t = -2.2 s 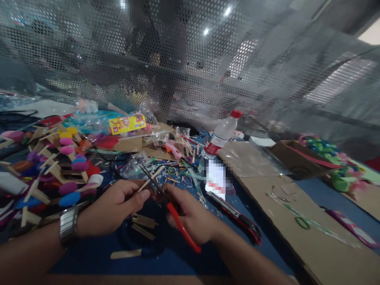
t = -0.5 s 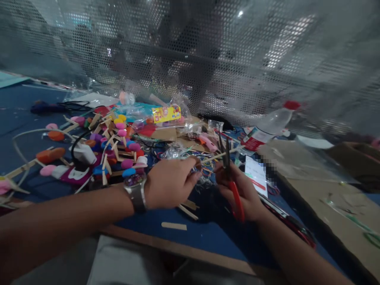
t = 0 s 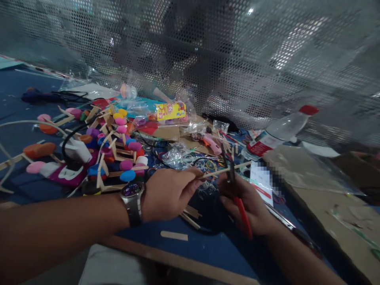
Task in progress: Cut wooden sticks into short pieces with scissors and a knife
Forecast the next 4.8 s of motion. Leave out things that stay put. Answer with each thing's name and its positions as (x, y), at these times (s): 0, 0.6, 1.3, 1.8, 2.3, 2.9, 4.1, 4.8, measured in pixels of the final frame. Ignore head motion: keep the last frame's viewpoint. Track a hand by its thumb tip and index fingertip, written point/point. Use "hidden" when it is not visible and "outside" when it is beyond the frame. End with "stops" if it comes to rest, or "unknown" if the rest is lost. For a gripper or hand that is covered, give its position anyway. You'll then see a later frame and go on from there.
scissors with red and yellow handles: (236, 192) (231, 204) (227, 203) (229, 204) (227, 205) (228, 204) (227, 204) (227, 211)
long thin wooden stick: (215, 173) (204, 174) (204, 174) (206, 175) (205, 175) (205, 174) (203, 175) (206, 180)
left hand: (200, 180)/(200, 183) (203, 180)/(204, 181) (202, 179)/(207, 176) (203, 180)/(211, 176) (202, 179)/(208, 175) (203, 178)/(207, 178) (202, 178)/(196, 196) (204, 184)/(200, 202)
right hand: (217, 199)/(216, 187) (224, 213)/(214, 202) (225, 215)/(217, 204) (228, 219)/(210, 201) (229, 222)/(209, 201) (231, 223)/(208, 198) (228, 222)/(209, 200) (228, 223)/(212, 207)

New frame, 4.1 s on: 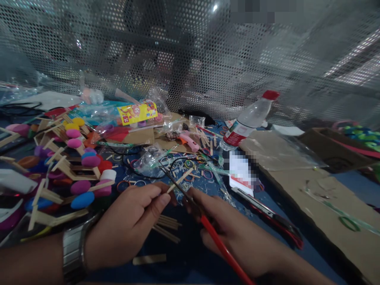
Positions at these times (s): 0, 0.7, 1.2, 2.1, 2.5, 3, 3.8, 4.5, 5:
left hand: (169, 193)/(165, 215) (171, 200)/(170, 221) (171, 199)/(161, 230) (166, 195)/(155, 224) (169, 200)/(159, 226) (165, 195)/(168, 211) (166, 194)/(159, 216) (171, 198)/(167, 201) (167, 198)/(155, 223)
right hand: (204, 237)/(181, 215) (205, 237)/(187, 221) (200, 238)/(179, 213) (200, 231)/(189, 215) (201, 232)/(193, 220) (203, 233)/(192, 217) (203, 229)/(194, 214) (200, 227)/(197, 217) (201, 228)/(198, 220)

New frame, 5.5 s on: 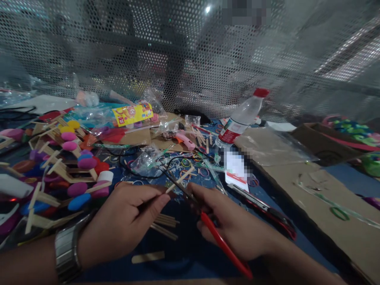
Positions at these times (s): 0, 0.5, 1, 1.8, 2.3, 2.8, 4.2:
scissors with red and yellow handles: (202, 215) (206, 214) (200, 214) (208, 209) (207, 208) (205, 207) (199, 212)
left hand: (166, 194)/(149, 219) (167, 197)/(155, 219) (165, 193)/(154, 218) (166, 192)/(161, 212) (165, 191)/(166, 208) (164, 188)/(166, 205) (169, 195)/(164, 216)
right hand: (204, 230)/(195, 216) (209, 249)/(192, 223) (198, 231)/(189, 213) (201, 233)/(193, 215) (206, 238)/(204, 219) (203, 239)/(200, 216) (197, 239)/(165, 196)

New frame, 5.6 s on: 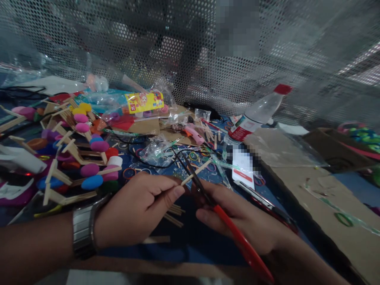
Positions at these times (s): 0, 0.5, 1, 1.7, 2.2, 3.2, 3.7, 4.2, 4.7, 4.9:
scissors with red and yellow handles: (213, 206) (214, 205) (211, 203) (206, 197) (208, 186) (208, 185) (206, 181) (202, 179) (200, 181) (199, 180)
long thin wooden stick: (185, 181) (185, 182) (182, 179) (178, 175) (175, 171) (173, 166) (171, 165) stops
left hand: (182, 188)/(169, 211) (182, 187)/(165, 208) (182, 184)/(180, 203) (175, 176)/(179, 197) (174, 175)/(180, 190) (173, 170)/(174, 186) (171, 167)/(175, 183) (171, 164)/(173, 181) (173, 164)/(174, 179) (175, 164)/(176, 181)
right hand: (194, 214)/(196, 211) (194, 215)/(204, 213) (197, 219)/(190, 207) (194, 207)/(182, 187) (210, 195)/(186, 186) (211, 182)/(188, 192) (208, 176)/(185, 187) (202, 172)/(186, 185) (195, 170)/(183, 185) (195, 171)/(177, 180)

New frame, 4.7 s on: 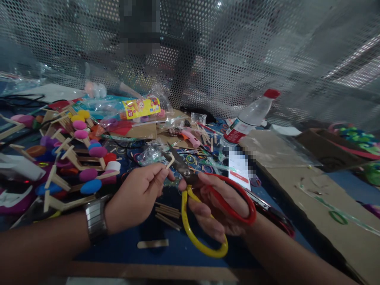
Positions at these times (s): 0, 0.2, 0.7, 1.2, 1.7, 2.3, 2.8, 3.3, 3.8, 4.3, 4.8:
scissors with red and yellow handles: (196, 184) (196, 183) (196, 181) (199, 190) (195, 197) (203, 190) (214, 167) (202, 170) (204, 179) (199, 185) (203, 180)
long thin wooden stick: (167, 167) (168, 167) (168, 166) (148, 177) (144, 175) (154, 163) (158, 166) (156, 162) (158, 185) (158, 186) (153, 184)
short wooden stick piece: (171, 156) (172, 154) (176, 153) (174, 161) (169, 163) hidden hidden hidden (183, 185) (181, 189) (183, 186)
left hand: (170, 168)/(172, 183) (172, 167)/(173, 185) (169, 169)/(172, 183) (173, 172)/(162, 178) (167, 167)/(164, 174) (159, 164)/(166, 180) (164, 164)/(171, 179) (163, 161)/(169, 175) (182, 185)/(176, 194) (181, 185)/(177, 197) (181, 182)/(176, 187)
right hand: (191, 173)/(181, 188) (192, 174)/(174, 183) (198, 174)/(177, 182) (199, 193)/(180, 194) (192, 209)/(175, 202) (201, 199)/(183, 182) (197, 172)/(201, 161) (200, 173)/(193, 163) (188, 186)/(190, 170) (179, 194)/(184, 173) (183, 190)/(187, 171)

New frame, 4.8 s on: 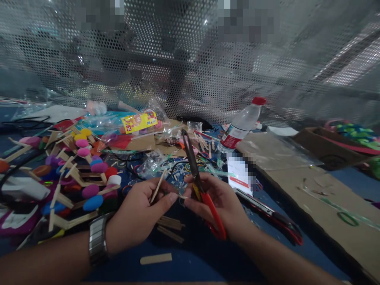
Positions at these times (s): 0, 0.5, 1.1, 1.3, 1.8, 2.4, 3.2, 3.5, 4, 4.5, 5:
scissors with red and yellow handles: (201, 190) (199, 190) (204, 196) (199, 202) (198, 204) (198, 201) (198, 202) (200, 192) (202, 194) stops
long thin wooden stick: (154, 196) (157, 198) (145, 186) (144, 187) (144, 189) (142, 188) (142, 187) (146, 190) (159, 210) (171, 216) (172, 218)
short wooden stick piece: (182, 197) (180, 198) (168, 174) (171, 178) (172, 181) (172, 181) (171, 180) (175, 185) (185, 209) (181, 211) (181, 214)
left hand: (180, 193)/(176, 198) (184, 199)/(181, 201) (171, 180)/(165, 184) (171, 182)/(165, 186) (172, 185)/(167, 187) (170, 182)/(166, 195) (167, 179)/(162, 196) (173, 183)/(170, 197) (187, 210)/(183, 216) (192, 214)/(183, 240) (191, 218)/(179, 253)
right hand: (182, 201)/(185, 182) (180, 209)/(184, 184) (189, 203)/(185, 187) (187, 214)/(178, 198) (187, 219)/(173, 197) (182, 214)/(177, 206) (182, 216)/(176, 208) (183, 205)/(184, 194) (180, 213)/(188, 197) (182, 211)/(187, 191) (181, 211)/(187, 191)

